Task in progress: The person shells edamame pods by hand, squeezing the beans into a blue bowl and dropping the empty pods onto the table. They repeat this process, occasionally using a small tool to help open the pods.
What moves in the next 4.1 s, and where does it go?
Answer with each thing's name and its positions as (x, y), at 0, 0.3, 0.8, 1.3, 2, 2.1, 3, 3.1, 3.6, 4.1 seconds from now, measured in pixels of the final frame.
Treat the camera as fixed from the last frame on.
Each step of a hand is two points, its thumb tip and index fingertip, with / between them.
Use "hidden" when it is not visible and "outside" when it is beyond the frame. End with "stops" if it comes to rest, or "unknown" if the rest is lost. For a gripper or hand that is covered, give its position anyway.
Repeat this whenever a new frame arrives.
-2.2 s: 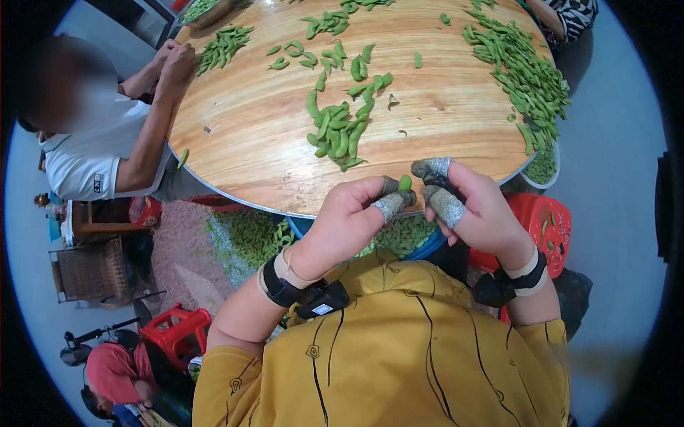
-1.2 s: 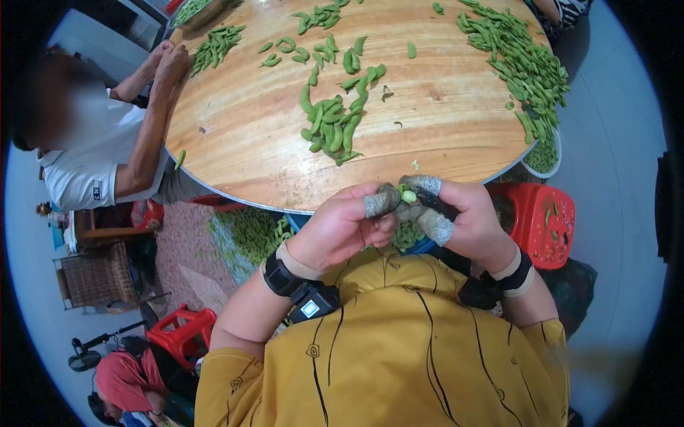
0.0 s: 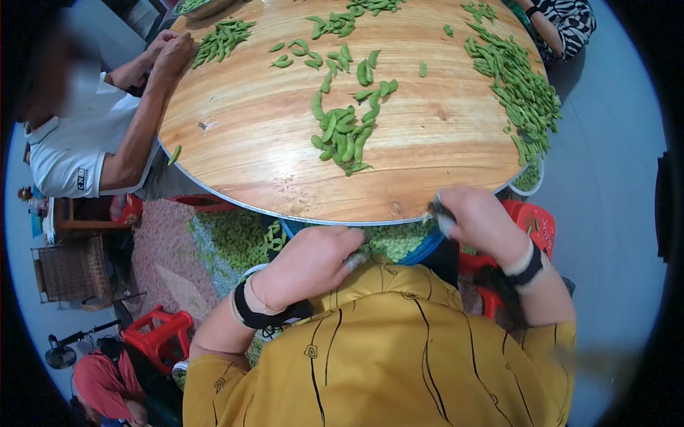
small black shelling tool: (442, 211) (519, 226) (441, 62) (449, 166) (413, 83) (396, 81) (408, 198) (408, 208) (414, 210) (409, 202)
short edamame pod: (422, 69) (422, 69) (422, 69) (427, 169) (300, 233) (299, 228) (362, 193) (369, 195) (400, 207) (391, 198)
plump edamame pod: (391, 86) (391, 86) (391, 86) (391, 86) (391, 86) (384, 90) (404, 140) stops
left hand: (344, 261)/(347, 247) (412, 227)/(423, 183) (420, 230)/(439, 201) (390, 176)/(398, 148) (294, 240)/(300, 236) (290, 235)/(296, 229) (356, 215)/(367, 209) (362, 220)/(373, 210) (372, 224)/(383, 208) (371, 215)/(377, 204)
right hand: (444, 218)/(448, 208) (520, 236)/(522, 229) (434, 77)/(443, 75) (439, 176)/(438, 164) (408, 96)/(415, 93) (396, 86)/(400, 78) (405, 219)/(390, 195) (404, 223)/(387, 194) (407, 222)/(383, 191) (408, 215)/(387, 188)

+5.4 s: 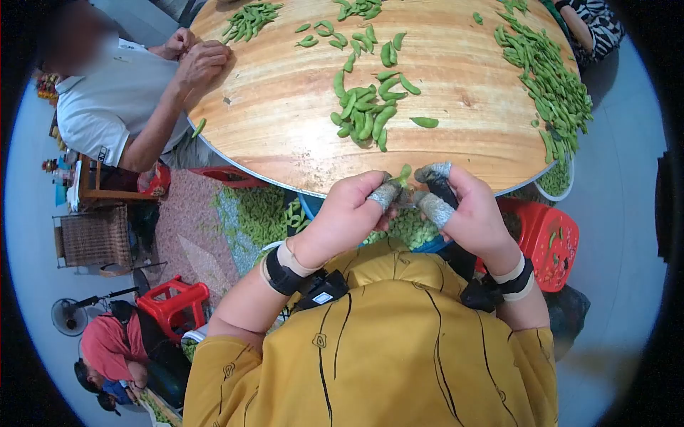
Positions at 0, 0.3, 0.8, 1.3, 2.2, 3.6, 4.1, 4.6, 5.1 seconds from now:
small black shelling tool: (441, 190) (441, 185) (434, 195) (391, 239) (472, 191) (454, 193) (451, 192) (455, 186) (435, 197)
short edamame pod: (403, 175) (408, 196) (394, 226) hidden hidden hidden hidden hidden hidden
plump edamame pod: (424, 122) (424, 122) (424, 122) (424, 122) (447, 174) (430, 189) (433, 183) (433, 190) (409, 211)
left hand: (389, 194)/(400, 199) (388, 213)/(397, 211) (384, 236)/(391, 241) (318, 214)/(323, 196) (443, 185)/(449, 177) (421, 212)/(420, 191) (408, 207)/(421, 189) (413, 197)/(416, 188) (394, 227)/(411, 224)
right hand: (422, 203)/(414, 184) (422, 203)/(418, 192) (419, 212)/(418, 208) (401, 251)/(397, 235) (471, 210)/(458, 167) (449, 206)/(431, 188) (449, 207)/(432, 181) (447, 203)/(435, 186) (417, 213)/(417, 201)

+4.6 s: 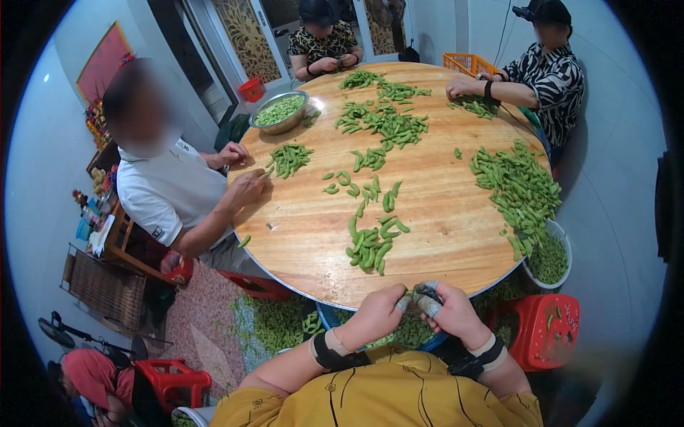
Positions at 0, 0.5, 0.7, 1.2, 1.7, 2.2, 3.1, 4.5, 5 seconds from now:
small black shelling tool: (429, 292) (415, 302) (405, 310) (393, 320) (395, 325) (401, 323) (422, 267) (429, 295) (418, 313)
plump edamame pod: (415, 298) (398, 314) (392, 320) (386, 328) (386, 332) (387, 331) hidden hidden hidden
green edamame pod: (403, 226) (403, 226) (403, 226) (403, 226) (403, 226) (403, 226) (403, 226) (401, 308) (401, 310)
left hand: (399, 303)/(402, 297) (386, 323)/(398, 322) (381, 326)/(390, 320) (379, 330)/(385, 325) (378, 337)/(385, 326) (379, 340)/(383, 327) (298, 326)/(298, 318) (387, 308)/(395, 304) (390, 328)/(396, 326)
right hand: (423, 305)/(415, 294) (402, 313)/(403, 305) (399, 321)/(400, 308) (393, 331)/(398, 318) (398, 337)/(402, 324) (400, 332)/(407, 322) (414, 275)/(420, 270) (411, 307)/(410, 302) (409, 324)/(403, 318)

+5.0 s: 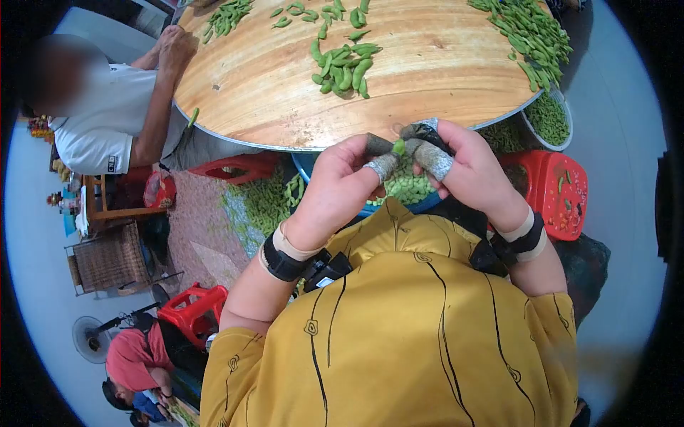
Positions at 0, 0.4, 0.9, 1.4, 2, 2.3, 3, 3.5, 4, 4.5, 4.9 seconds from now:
small black shelling tool: (430, 137) (416, 129) (420, 114) (413, 115) (421, 138) (415, 132) (421, 125) (425, 127) (397, 143) (370, 83) (390, 110)
green edamame pod: (400, 147) (395, 137) (394, 133) (387, 139) (387, 155) (387, 154) (389, 155) (390, 157) (394, 164) hidden hidden
small edamame pod: (363, 89) (363, 89) (363, 89) (363, 89) (363, 89) (363, 89) (363, 89) (363, 89) (363, 89) (363, 89) (377, 120)
left hand: (394, 164)/(402, 160) (381, 146)/(392, 133) (372, 134)/(386, 119) (383, 136)/(381, 128) (377, 137)/(388, 149) (367, 162)/(390, 161) (371, 145)/(380, 156) (384, 151)/(389, 157) (376, 168)/(378, 165) (319, 188)/(315, 175) (359, 134)/(373, 130)
right hand: (420, 154)/(409, 147) (419, 145)/(395, 125) (421, 124)/(397, 112) (413, 121)/(391, 119) (422, 153)/(397, 141) (404, 144)/(397, 125) (403, 143)/(393, 141) (410, 144)/(403, 138) (398, 160)/(399, 144) (367, 94)/(373, 81) (376, 126)/(376, 108)

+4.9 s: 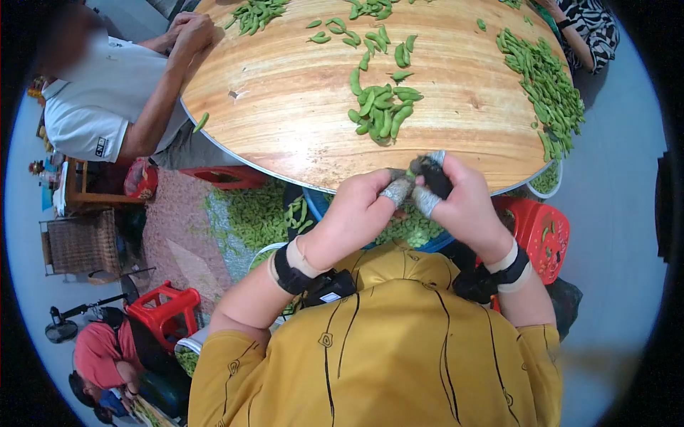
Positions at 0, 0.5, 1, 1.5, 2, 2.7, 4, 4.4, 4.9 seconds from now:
small black shelling tool: (435, 177) (446, 178) (395, 123) (459, 139) (443, 172) (427, 181) (435, 213) (441, 205) (427, 213)
small edamame pod: (410, 175) (412, 190) hidden hidden hidden hidden hidden hidden hidden
green edamame pod: (386, 124) (386, 124) (386, 124) (424, 156) (417, 157) (408, 180) (391, 195) (416, 196) (401, 209)
left hand: (399, 193)/(411, 189) (398, 200)/(406, 202) (304, 240)/(295, 231) (400, 169)/(409, 155) (417, 176)/(427, 174) (393, 204)/(392, 189) (377, 214)/(387, 219) (401, 228)/(404, 229) (378, 237)/(383, 220)
right hand: (419, 190)/(422, 172) (431, 193)/(427, 183) (385, 135)/(398, 123) (443, 149)/(441, 151) (441, 187)/(419, 166) (428, 194)/(405, 174) (427, 224)/(425, 211) (426, 216)/(431, 199) (419, 221)/(419, 204)

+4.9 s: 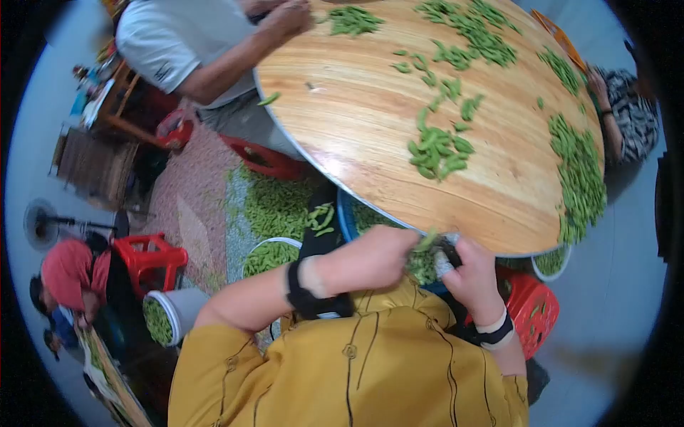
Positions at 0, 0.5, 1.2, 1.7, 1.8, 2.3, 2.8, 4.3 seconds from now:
small black shelling tool: (450, 252) (472, 164) (501, 252) (506, 232) (504, 235) (501, 242) (499, 248) (450, 268)
long edamame pod: (455, 167) (454, 166) (478, 203) (495, 212) (493, 214) (488, 230) (486, 244) (425, 242)
left hand: (401, 260)/(410, 246) (383, 233)/(388, 220) (455, 196)/(461, 190) (474, 218)/(480, 220) (476, 226)/(483, 225) (462, 241)/(480, 236) (468, 256)/(475, 253) (403, 250)/(408, 253)
right hand: (441, 257)/(446, 242) (465, 172)/(472, 160) (498, 220)/(491, 213) (503, 242)/(497, 222) (500, 244)/(495, 222) (496, 253)/(492, 225) (496, 255)/(484, 229) (441, 276)/(446, 262)

